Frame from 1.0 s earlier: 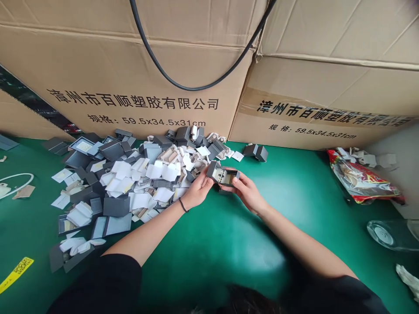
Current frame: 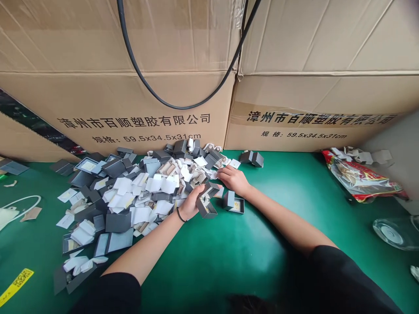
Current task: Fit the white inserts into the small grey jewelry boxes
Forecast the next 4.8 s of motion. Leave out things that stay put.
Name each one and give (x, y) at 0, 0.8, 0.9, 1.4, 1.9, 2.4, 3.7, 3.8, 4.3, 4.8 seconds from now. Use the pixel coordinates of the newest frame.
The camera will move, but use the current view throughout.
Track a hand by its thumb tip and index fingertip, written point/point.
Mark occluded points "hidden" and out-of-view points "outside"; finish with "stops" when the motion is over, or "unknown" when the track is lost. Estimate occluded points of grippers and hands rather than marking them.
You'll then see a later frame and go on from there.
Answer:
small grey hinged jewelry box: (208, 200) (210, 196) (210, 196) (227, 169) (235, 182) (236, 183) (234, 182) (234, 182) (233, 181) (236, 184)
white square insert: hidden (230, 178) (230, 179) (247, 167) (234, 180) (235, 182) (233, 181) (233, 181) (236, 180) (237, 183)
left hand: (204, 185)/(218, 187) (206, 182)/(218, 183) (203, 182)/(216, 181) (219, 164)/(229, 164) (231, 170)/(237, 170) (233, 172)/(239, 170) (233, 169)/(238, 170) (234, 169)/(239, 170) (234, 173)/(237, 166) (237, 174)/(240, 166)
right hand: (221, 178)/(218, 179) (234, 178)/(235, 182) (234, 179)/(236, 183) (251, 168)/(251, 172) (238, 183)/(235, 184) (238, 187)/(234, 186) (244, 185)/(236, 178) (244, 186)/(236, 178) (248, 181)/(238, 177) (242, 181)/(238, 178)

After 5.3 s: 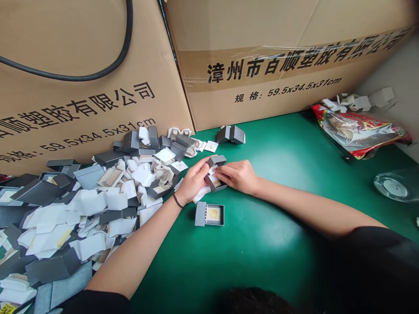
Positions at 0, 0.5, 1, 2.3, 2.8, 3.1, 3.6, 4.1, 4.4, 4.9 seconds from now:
small grey hinged jewelry box: (215, 173) (213, 171) (211, 169) (211, 170) (206, 167) (199, 164) (202, 163) (204, 165) (206, 165) (209, 166)
white square insert: (213, 174) (212, 171) (210, 169) (209, 172) (204, 169) (199, 168) (200, 167) (202, 167) (204, 168) (207, 168)
white flat insert card: (211, 147) (211, 147) (211, 147) (211, 147) (211, 147) (211, 149) (218, 150) (221, 155) (216, 158) (213, 158)
left hand: (209, 163)/(216, 157) (207, 162)/(213, 157) (205, 161)/(210, 156) (205, 162)/(210, 156) (197, 159)/(202, 154) (192, 158)/(196, 154) (192, 156)/(198, 156) (196, 157)/(203, 154) (198, 158)/(201, 155) (200, 159)/(205, 156)
right hand: (216, 174)/(218, 174) (217, 173)/(216, 171) (215, 175)/(224, 182) (214, 174)/(209, 167) (225, 160)/(215, 158) (213, 157)/(210, 149) (220, 154)/(218, 145) (218, 158)/(216, 152) (222, 155)/(217, 158) (220, 159)/(216, 159)

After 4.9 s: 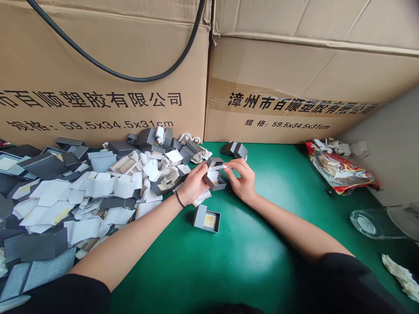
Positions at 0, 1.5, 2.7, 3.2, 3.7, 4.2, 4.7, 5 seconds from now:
small grey hinged jewelry box: (215, 174) (210, 174) (206, 183) (210, 189) (204, 178) (208, 179) stops
white flat insert card: (220, 167) (210, 168) hidden (211, 192) (205, 179) (210, 180) (207, 175) (208, 179)
white folded padded insert: (206, 155) (206, 155) (206, 155) (202, 154) (218, 161) (224, 170) (219, 161) (219, 162)
left hand: (209, 165)/(213, 164) (205, 162)/(210, 164) (207, 170)/(214, 169) (215, 179)/(223, 179) (206, 166)/(215, 168) (210, 165)/(215, 165) (205, 162)/(211, 160) (208, 163)/(214, 162)
right hand: (227, 169)/(223, 168) (220, 177)/(211, 169) (220, 167)/(212, 166) (203, 157)/(201, 155) (226, 158)/(222, 167) (231, 162)/(228, 171) (220, 174)/(223, 158) (221, 172)/(223, 154)

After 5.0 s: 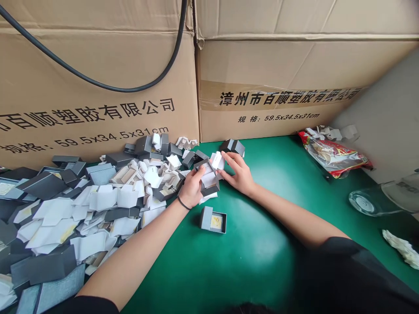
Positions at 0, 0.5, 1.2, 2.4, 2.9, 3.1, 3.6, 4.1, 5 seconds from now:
small grey hinged jewelry box: (208, 178) (209, 179) (201, 165) (224, 177) stops
white folded padded insert: (217, 161) (218, 162) (218, 163) (227, 176) stops
left hand: (206, 163)/(212, 162) (209, 165)/(213, 164) (204, 166)/(198, 154) (224, 187)/(220, 164) (223, 187)/(218, 160) (223, 187)/(218, 160) (224, 188)/(219, 161) (224, 188)/(218, 161) (226, 184)/(217, 161)
right hand: (220, 171)/(220, 153) (219, 172)/(219, 153) (220, 169)/(217, 161) (227, 185)/(225, 171) (229, 188)/(228, 182) (229, 188)/(226, 183) (230, 189)/(227, 185) (233, 190)/(225, 183) (225, 185)/(222, 172)

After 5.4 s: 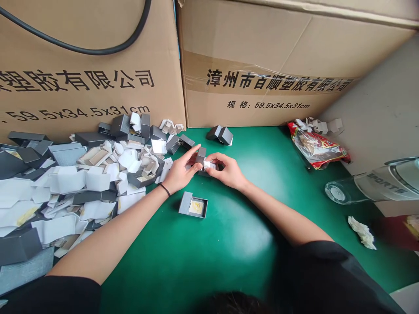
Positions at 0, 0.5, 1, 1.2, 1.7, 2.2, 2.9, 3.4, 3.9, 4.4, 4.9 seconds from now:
small grey hinged jewelry box: (206, 160) (206, 164) (206, 166) (206, 165) (206, 167) (205, 163) (205, 163) (204, 167) (202, 166) (208, 174) (204, 167)
white folded padded insert: (209, 164) (207, 170) (206, 170) (206, 170) (206, 171) (205, 166) (204, 170) (203, 174) (205, 165) (208, 179) (205, 173)
left hand: (202, 165)/(199, 145) (202, 163)/(203, 149) (202, 161)/(204, 150) (202, 161)/(205, 151) (202, 162)/(206, 152) (202, 164)/(204, 149) (201, 163)/(204, 149) (200, 162)/(205, 152) (201, 162)/(205, 151) (208, 170)/(212, 157) (205, 164)/(205, 149)
right hand: (207, 169)/(206, 163) (205, 173)/(205, 170) (203, 173)/(202, 170) (202, 175)/(202, 169) (204, 175)/(203, 172) (204, 172)/(206, 165) (204, 174)/(203, 173) (198, 182)/(199, 176) (198, 187)/(195, 177) (213, 175)/(204, 172) (214, 167)/(211, 168)

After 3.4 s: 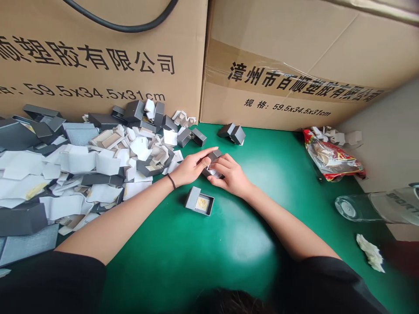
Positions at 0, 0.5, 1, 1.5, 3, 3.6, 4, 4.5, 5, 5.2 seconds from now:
small grey hinged jewelry box: (213, 163) (211, 162) (215, 170) (212, 162) (222, 167) (223, 169) (244, 153) (258, 116) (224, 124) (221, 127)
white folded padded insert: (212, 170) (215, 161) (217, 176) (214, 169) hidden hidden hidden hidden hidden hidden
left hand: (212, 158)/(216, 148) (212, 157)/(216, 147) (219, 166)/(223, 154) (216, 160)/(217, 145) (216, 179)/(227, 168) (217, 179)/(228, 170) (237, 162)/(248, 152) (251, 123)/(263, 114) (233, 145)/(242, 136) (198, 182)/(212, 181)
right hand: (207, 178)/(207, 171) (206, 182)/(203, 172) (223, 172)/(214, 168) (225, 164)/(220, 165) (215, 173)/(214, 163) (216, 176)/(217, 167) (235, 164)/(236, 153) (258, 126)/(261, 122) (258, 134)/(264, 121) (247, 150)/(248, 137)

